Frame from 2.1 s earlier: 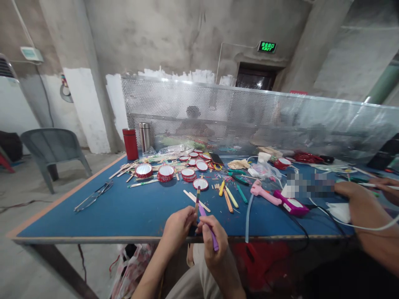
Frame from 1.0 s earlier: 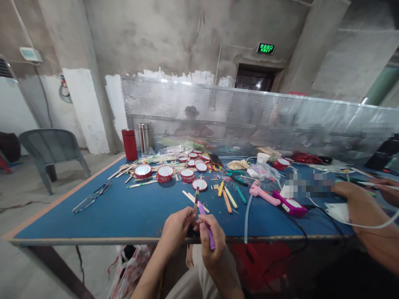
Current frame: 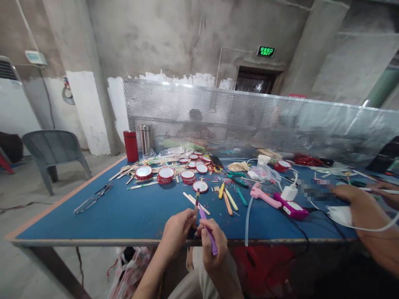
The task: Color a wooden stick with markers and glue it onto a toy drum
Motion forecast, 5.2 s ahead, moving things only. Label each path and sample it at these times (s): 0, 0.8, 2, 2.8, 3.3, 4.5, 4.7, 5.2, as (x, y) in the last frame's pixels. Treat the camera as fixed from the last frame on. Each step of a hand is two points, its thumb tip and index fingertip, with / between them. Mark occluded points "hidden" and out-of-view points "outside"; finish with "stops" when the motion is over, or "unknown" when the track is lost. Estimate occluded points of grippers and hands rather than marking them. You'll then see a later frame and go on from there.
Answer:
purple marker: (209, 233) (205, 218) (202, 218) (200, 219) (250, 244) (267, 187) (266, 185) (269, 182)
right hand: (205, 231)/(200, 225) (201, 219)/(197, 214) (199, 220)/(194, 215) (197, 220)/(193, 215) (239, 241)/(239, 236) (268, 198)/(263, 195) (267, 195)/(262, 193) (265, 192)/(261, 185)

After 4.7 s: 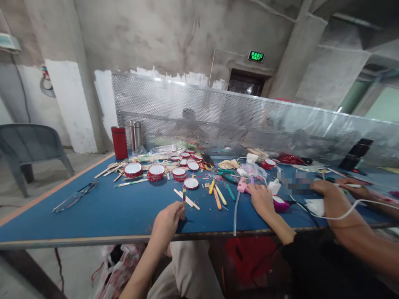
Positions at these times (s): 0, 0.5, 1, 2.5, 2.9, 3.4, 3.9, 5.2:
purple marker: (252, 181) (255, 178) (207, 215) (201, 221) (198, 220) (199, 222) (197, 221) (196, 221)
right hand: (253, 190)/(249, 189) (251, 187)/(248, 181) (199, 209)/(198, 209) (193, 212)/(192, 211) (190, 212)/(189, 212) (192, 212)/(191, 211) (190, 213)/(189, 211) (190, 213)/(188, 212)

